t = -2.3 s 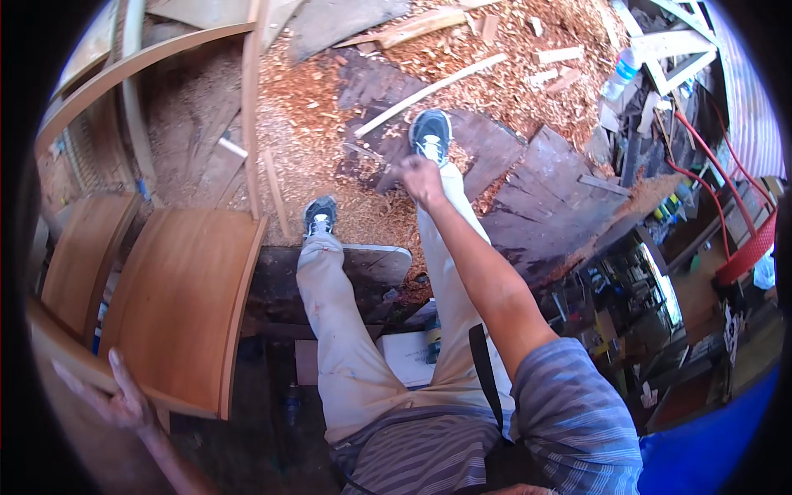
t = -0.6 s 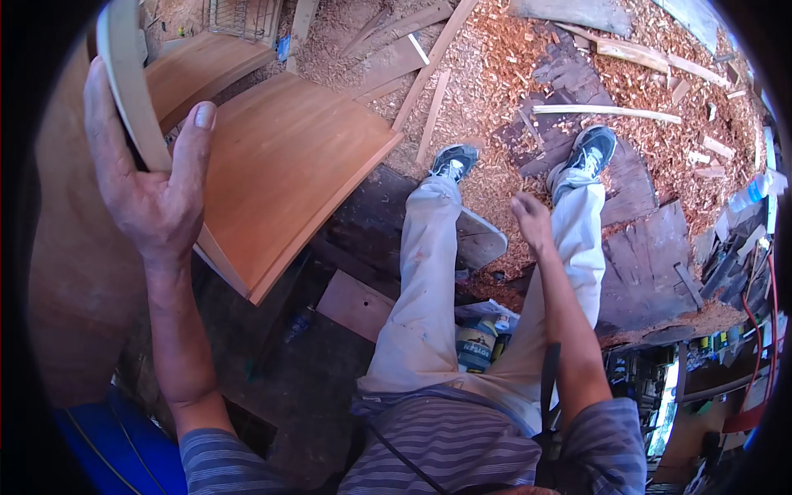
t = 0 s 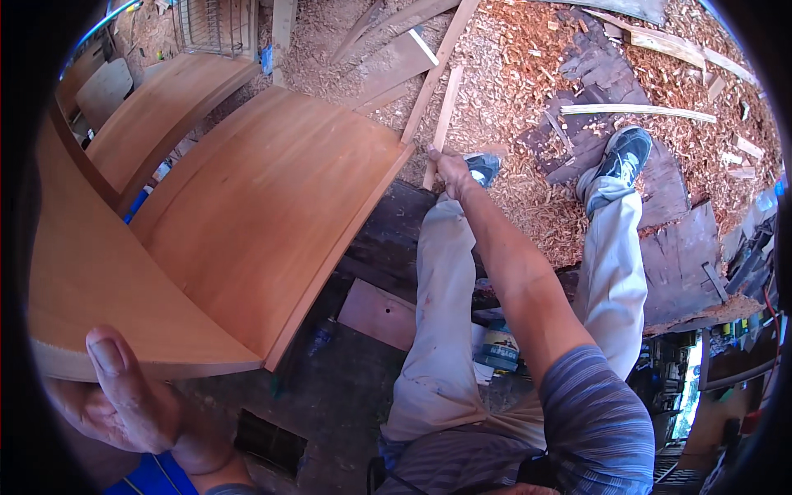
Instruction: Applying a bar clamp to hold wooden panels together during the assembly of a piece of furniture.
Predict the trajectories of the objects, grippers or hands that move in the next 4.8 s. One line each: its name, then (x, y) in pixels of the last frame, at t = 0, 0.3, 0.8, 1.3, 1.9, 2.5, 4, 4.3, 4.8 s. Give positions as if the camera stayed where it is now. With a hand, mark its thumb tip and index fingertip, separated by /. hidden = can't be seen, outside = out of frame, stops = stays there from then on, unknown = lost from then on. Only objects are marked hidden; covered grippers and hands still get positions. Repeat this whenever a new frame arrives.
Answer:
thin wooden strip: (443, 126) (479, 120) (503, 86) (490, 77) (474, 68) (633, 180) outside (427, 423) (336, 323)
right hand: (434, 146)/(432, 151) (469, 154)/(458, 163) (506, 118)/(492, 122) (508, 1)/outside (491, 86)/(471, 86) (606, 308)/(592, 299) (594, 457)/(606, 441) (616, 458)/(628, 450) (392, 425)/(386, 420)

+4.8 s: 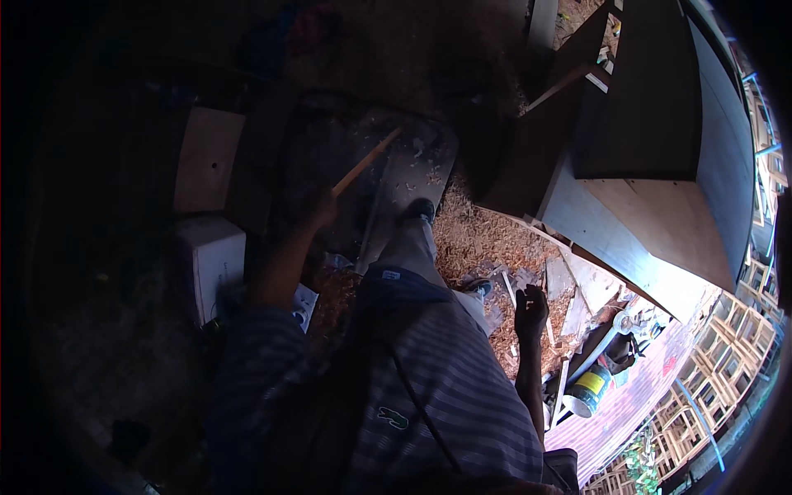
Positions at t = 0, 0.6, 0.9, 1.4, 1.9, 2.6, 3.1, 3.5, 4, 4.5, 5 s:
thin wooden strip: (364, 163) (301, 179) (277, 138) (318, 74) outside outside outside outside hidden outside outside
left hand: (335, 197)/(331, 196) (275, 217)/(271, 216) (248, 184)/(244, 186) (287, 113)/(287, 112) outside outside outside outside unknown
right hand: (519, 293)/(527, 289) (498, 235)/(507, 233) (482, 191)/(484, 191) (509, 148)/(513, 157) (503, 59)/(506, 71) outside outside outside outside outside outside

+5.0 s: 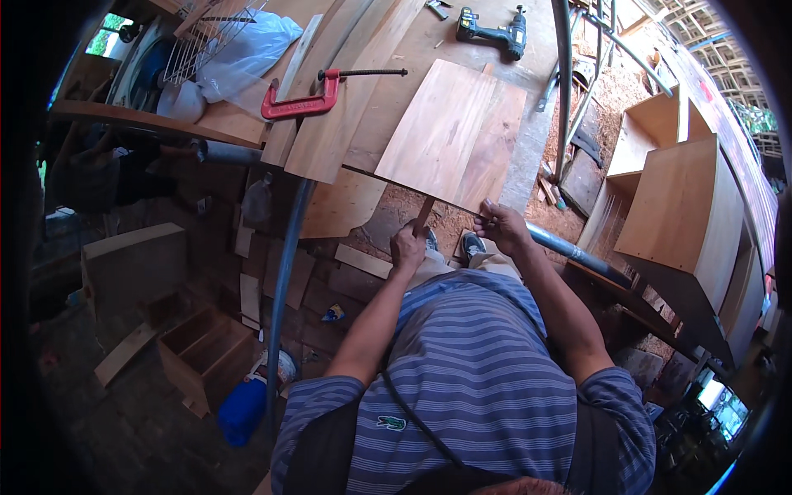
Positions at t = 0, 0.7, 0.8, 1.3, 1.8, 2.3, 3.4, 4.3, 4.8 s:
thin wooden strip: (424, 212) (429, 219) (430, 216) hidden hidden hidden (488, 66) hidden hidden
pale rectangular wooden panel: (453, 134) (461, 137) (461, 136) (464, 137) (464, 139) (469, 133) (450, 150) stops
red C-clamp: (304, 105) (304, 105) (304, 105) (304, 105) (304, 105) (304, 105) (312, 101) (392, 192) (407, 191)
left hand: (426, 227)/(422, 226) (433, 219)/(436, 226) (434, 217)/(436, 223) (439, 209)/(441, 207) (401, 176)/(397, 181) (407, 171)/(400, 175) (339, 100)/(317, 89) (401, 196)/(397, 200) (412, 195)/(405, 197)
right hand: (487, 200)/(483, 213) (485, 208)/(480, 217) (483, 207)/(479, 215) (483, 209)/(480, 221) (485, 209)/(480, 223) (487, 205)/(486, 216) (547, 263)/(542, 268) (528, 245)/(524, 248) (529, 263)/(526, 266)

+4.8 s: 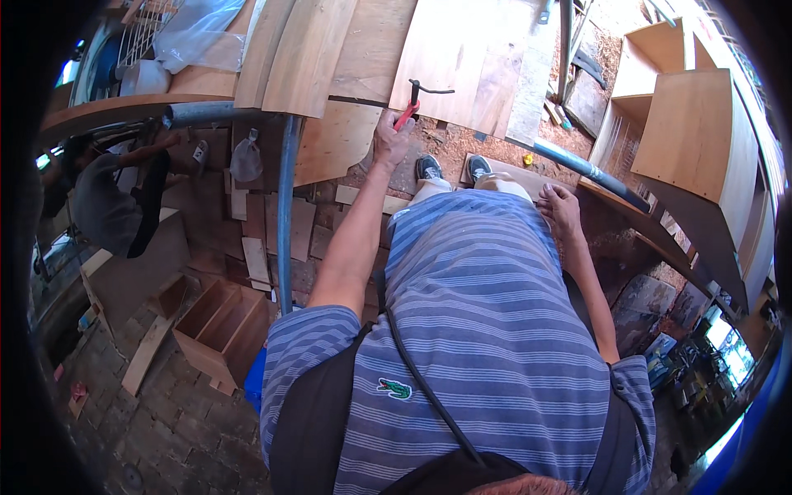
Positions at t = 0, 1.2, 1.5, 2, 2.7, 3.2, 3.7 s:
right hand: (546, 185)/(542, 188) (436, 110)/(418, 85) (422, 99)/(432, 91) (401, 92)/(412, 86) (429, 102)/(421, 73) (407, 88)/(426, 81) (410, 72)/(418, 56)

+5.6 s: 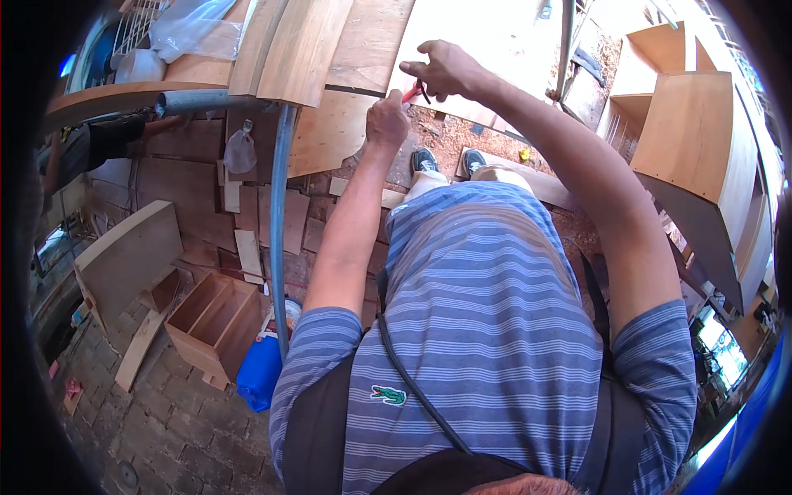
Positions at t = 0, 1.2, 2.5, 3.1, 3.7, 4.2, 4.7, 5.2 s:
red C-clamp: (410, 94) (413, 93) (420, 112) (423, 112) (415, 114) (418, 107) stops
left hand: (403, 105)/(398, 103) (405, 103)/(399, 102) (413, 119)/(418, 105) (419, 115)/(419, 103) (418, 112)/(421, 100) (422, 110)/(421, 97) (420, 112)/(422, 100) (426, 108)/(427, 97)
right hand: (405, 65)/(423, 72) (417, 53)/(435, 52) (431, 100)/(422, 77) (423, 93)/(428, 69) (404, 92)/(382, 73) (408, 60)/(408, 36) (425, 102)/(419, 90) (423, 46)/(427, 39)

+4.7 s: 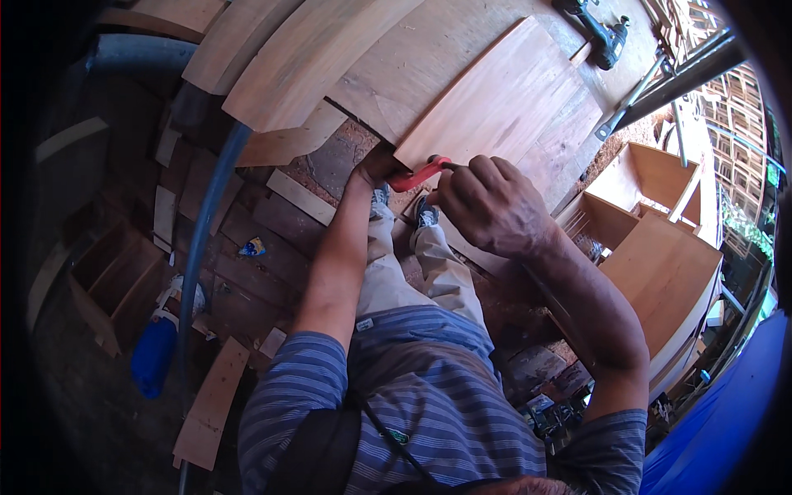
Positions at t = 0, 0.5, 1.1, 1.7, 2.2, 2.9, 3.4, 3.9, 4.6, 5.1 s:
red C-clamp: (418, 176) (426, 175) (429, 174) (436, 173) (429, 176) (428, 175) (432, 174) (429, 176) (436, 181) (436, 178)
left hand: (412, 163)/(418, 145) (424, 167)/(427, 148) (424, 169)/(426, 151) (424, 167)/(427, 145) (415, 163)/(422, 153) (407, 157)/(419, 152) (408, 152)/(416, 149) (410, 155)/(410, 155) (417, 161)/(417, 162) (418, 159)/(416, 159)
right hand: (451, 207)/(453, 188) (486, 126)/(492, 117) (489, 190)/(490, 158) (482, 177)/(505, 125) (480, 147)/(496, 115) (473, 216)/(462, 186) (449, 201)/(454, 178) (423, 206)/(453, 177) (464, 211)/(484, 153) (515, 159)/(464, 140)

